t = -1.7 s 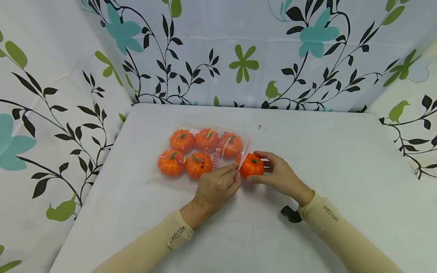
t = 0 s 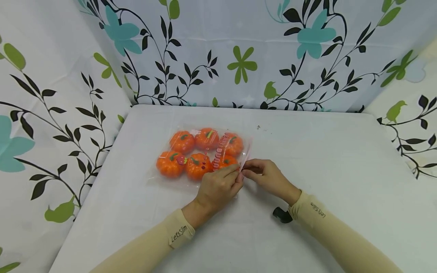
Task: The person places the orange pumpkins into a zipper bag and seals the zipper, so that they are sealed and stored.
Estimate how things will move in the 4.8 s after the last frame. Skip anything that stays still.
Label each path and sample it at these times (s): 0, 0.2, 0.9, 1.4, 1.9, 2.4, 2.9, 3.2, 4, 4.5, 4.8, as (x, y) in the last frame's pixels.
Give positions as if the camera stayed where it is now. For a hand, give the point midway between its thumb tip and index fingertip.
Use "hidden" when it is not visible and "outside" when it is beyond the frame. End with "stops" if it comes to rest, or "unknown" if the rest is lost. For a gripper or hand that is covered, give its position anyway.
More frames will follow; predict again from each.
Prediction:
left hand: (237, 173) (236, 172) (239, 165) (238, 170) (239, 177) (241, 196) (237, 200) (236, 199) (235, 195) stops
right hand: (237, 169) (236, 169) (240, 167) (241, 168) (248, 173) (246, 177) (237, 193) (235, 193) (235, 191) (237, 180) (238, 176)

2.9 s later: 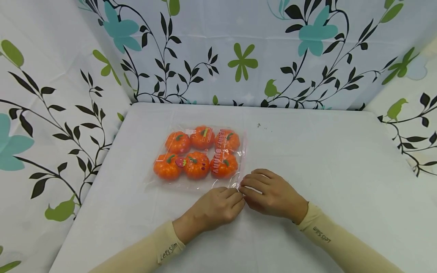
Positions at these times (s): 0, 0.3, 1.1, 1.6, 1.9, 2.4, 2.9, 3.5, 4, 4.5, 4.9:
clear zipper bag with pink print and pumpkins: (198, 155) (198, 155) (197, 155) (197, 156) (197, 157) (199, 159) (203, 161) (203, 161) (203, 162) (202, 170) (204, 166)
right hand: (238, 191) (236, 191) (236, 189) (238, 178) (239, 174) (241, 165) (248, 158) (249, 148) (247, 143) (246, 147) (247, 140)

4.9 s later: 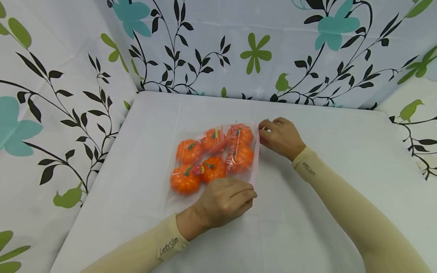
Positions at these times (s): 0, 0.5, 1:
clear zipper bag with pink print and pumpkins: (213, 159) (216, 153) (223, 149)
small orange pumpkin: (240, 157) (243, 154) (250, 154)
left hand: (251, 194) (250, 191) (264, 192)
right hand: (256, 135) (259, 133) (264, 130)

